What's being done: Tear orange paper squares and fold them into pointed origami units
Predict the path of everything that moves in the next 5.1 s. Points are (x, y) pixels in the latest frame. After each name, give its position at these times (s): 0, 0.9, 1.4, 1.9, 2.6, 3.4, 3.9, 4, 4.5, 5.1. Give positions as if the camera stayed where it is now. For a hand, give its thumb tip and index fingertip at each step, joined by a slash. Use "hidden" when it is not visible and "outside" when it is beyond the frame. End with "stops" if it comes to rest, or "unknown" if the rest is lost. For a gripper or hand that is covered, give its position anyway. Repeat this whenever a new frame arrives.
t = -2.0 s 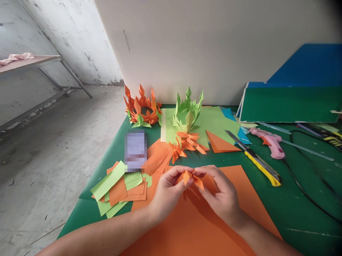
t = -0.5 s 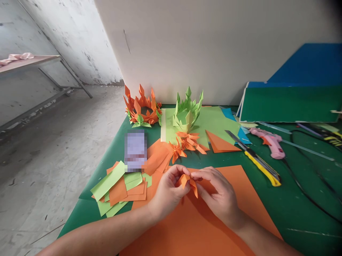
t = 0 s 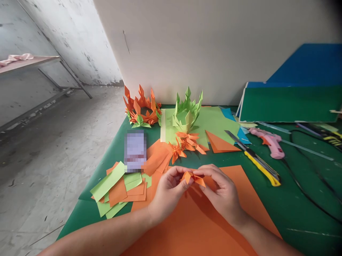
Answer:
left hand: (193, 176)/(192, 175) (195, 181)/(195, 177) (198, 181)/(198, 176) (195, 179)/(190, 175) (194, 178)/(188, 176) (193, 176)/(184, 165) (192, 175)/(185, 167) (194, 177)/(186, 167) (192, 176)/(185, 167) (189, 178)/(183, 173)
right hand: (199, 178)/(194, 175) (199, 178)/(201, 182) (200, 176)/(201, 185) (196, 178)/(196, 183) (196, 182)/(191, 176) (200, 179)/(198, 186) (196, 179)/(200, 190) (199, 177)/(200, 187) (196, 174)/(198, 181) (194, 177)/(198, 187)

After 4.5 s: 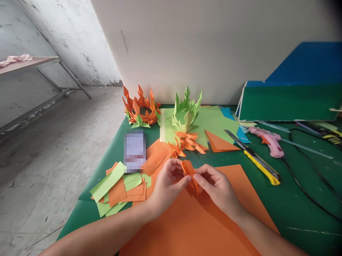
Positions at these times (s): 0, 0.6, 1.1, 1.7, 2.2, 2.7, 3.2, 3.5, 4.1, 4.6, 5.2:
orange folded origami unit: (190, 175) (188, 177) (190, 176) (191, 172) (192, 172) (190, 171) (188, 169) (190, 168) (190, 167) (189, 169) (197, 174)
left hand: (191, 175)/(184, 167) (188, 178)/(183, 173) (191, 175)/(181, 167) (193, 175)/(181, 166) (192, 176)/(188, 174) (192, 175)/(186, 172) (191, 172)/(181, 171) (191, 173)/(189, 173) (191, 175)/(195, 171) (192, 173)/(191, 173) (198, 183)/(195, 181)
right hand: (195, 174)/(197, 181) (193, 177)/(197, 187) (195, 175)/(200, 185) (195, 173)/(198, 182) (194, 174)/(199, 183) (192, 177)/(195, 181) (191, 179)/(198, 188) (192, 179)/(198, 188) (194, 179)/(196, 189) (194, 181)/(196, 182) (200, 173)/(199, 165)

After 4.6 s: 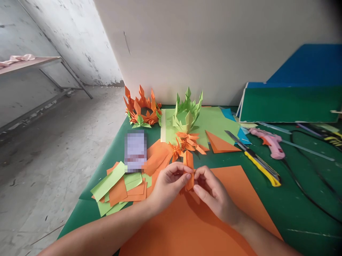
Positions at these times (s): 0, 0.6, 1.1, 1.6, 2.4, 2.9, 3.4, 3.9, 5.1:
orange folded origami unit: (190, 169) (198, 174) (196, 174) (195, 176) (195, 177) (193, 173) (191, 174) (189, 173) (188, 174)
left hand: (193, 173)/(192, 173) (198, 184)/(196, 182) (190, 170)/(189, 173) (192, 171)/(186, 180) (195, 177)/(191, 183) (191, 170)/(188, 178) (190, 168)/(188, 176) (193, 174)/(194, 174) (195, 174)/(191, 172)
right hand: (194, 182)/(197, 182) (200, 174)/(199, 165) (199, 174)/(203, 172) (197, 176)/(196, 172) (195, 178)/(195, 174) (196, 177)/(200, 175) (197, 180)/(194, 183) (198, 181)/(193, 182) (203, 179)/(194, 178)

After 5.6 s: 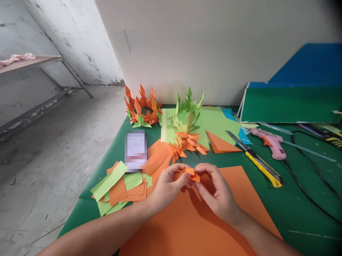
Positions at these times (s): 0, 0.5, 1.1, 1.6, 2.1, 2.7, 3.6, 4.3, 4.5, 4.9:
orange folded origami unit: (190, 174) (188, 174) (189, 175) (187, 177) (187, 179) (188, 177) (190, 177) (190, 180) stops
left hand: (192, 172)/(190, 171) (194, 174)/(186, 175) (191, 172)/(193, 169) (192, 175)/(193, 168) (192, 177)/(189, 172) (195, 176)/(190, 174) (194, 177)/(192, 175) (195, 182)/(194, 177) stops
right hand: (199, 181)/(197, 173) (198, 181)/(194, 179) (195, 179)/(197, 172) (194, 178)/(196, 173) (194, 182)/(195, 176) (196, 181)/(194, 176) (197, 181)/(195, 178) (199, 179)/(200, 182) (199, 177)/(200, 181) (200, 180)/(197, 175)

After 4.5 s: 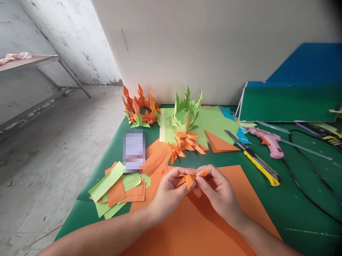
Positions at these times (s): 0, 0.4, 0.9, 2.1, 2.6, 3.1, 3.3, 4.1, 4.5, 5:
left hand: (195, 180)/(193, 176) (195, 180)/(186, 177) (198, 182)/(190, 179) (195, 181)/(188, 172) (194, 177)/(183, 166) (193, 177)/(183, 166) (193, 178)/(185, 169) (194, 179)/(187, 169) (195, 181)/(191, 171) (195, 181)/(191, 173)
right hand: (198, 177)/(199, 181) (199, 180)/(195, 175) (198, 181)/(194, 183) (200, 174)/(207, 177) (197, 176)/(197, 175) (196, 177)/(194, 175) (196, 178)/(193, 177) (197, 178)/(197, 175) (197, 177)/(196, 175) (198, 177)/(196, 178)

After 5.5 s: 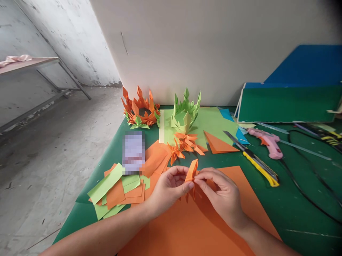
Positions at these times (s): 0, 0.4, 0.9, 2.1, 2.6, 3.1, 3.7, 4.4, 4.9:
orange folded origami unit: (191, 176) (191, 176) (191, 175) (193, 173) (192, 176) (190, 178) (189, 184) stops
left hand: (195, 183)/(191, 174) (195, 182)/(192, 174) (195, 181)/(194, 174) (192, 179)/(192, 173) (191, 180)/(192, 177) (185, 177)/(187, 181) (191, 193)/(188, 185) (181, 182)/(185, 183) (179, 185)/(185, 189)
right hand: (197, 177)/(196, 182) (197, 176)/(197, 171) (196, 176)/(197, 176) (198, 176)/(197, 177) (200, 179)/(199, 182) (199, 178)/(197, 181) (197, 181)/(195, 183) (195, 181)/(195, 185) (196, 185)/(195, 190)

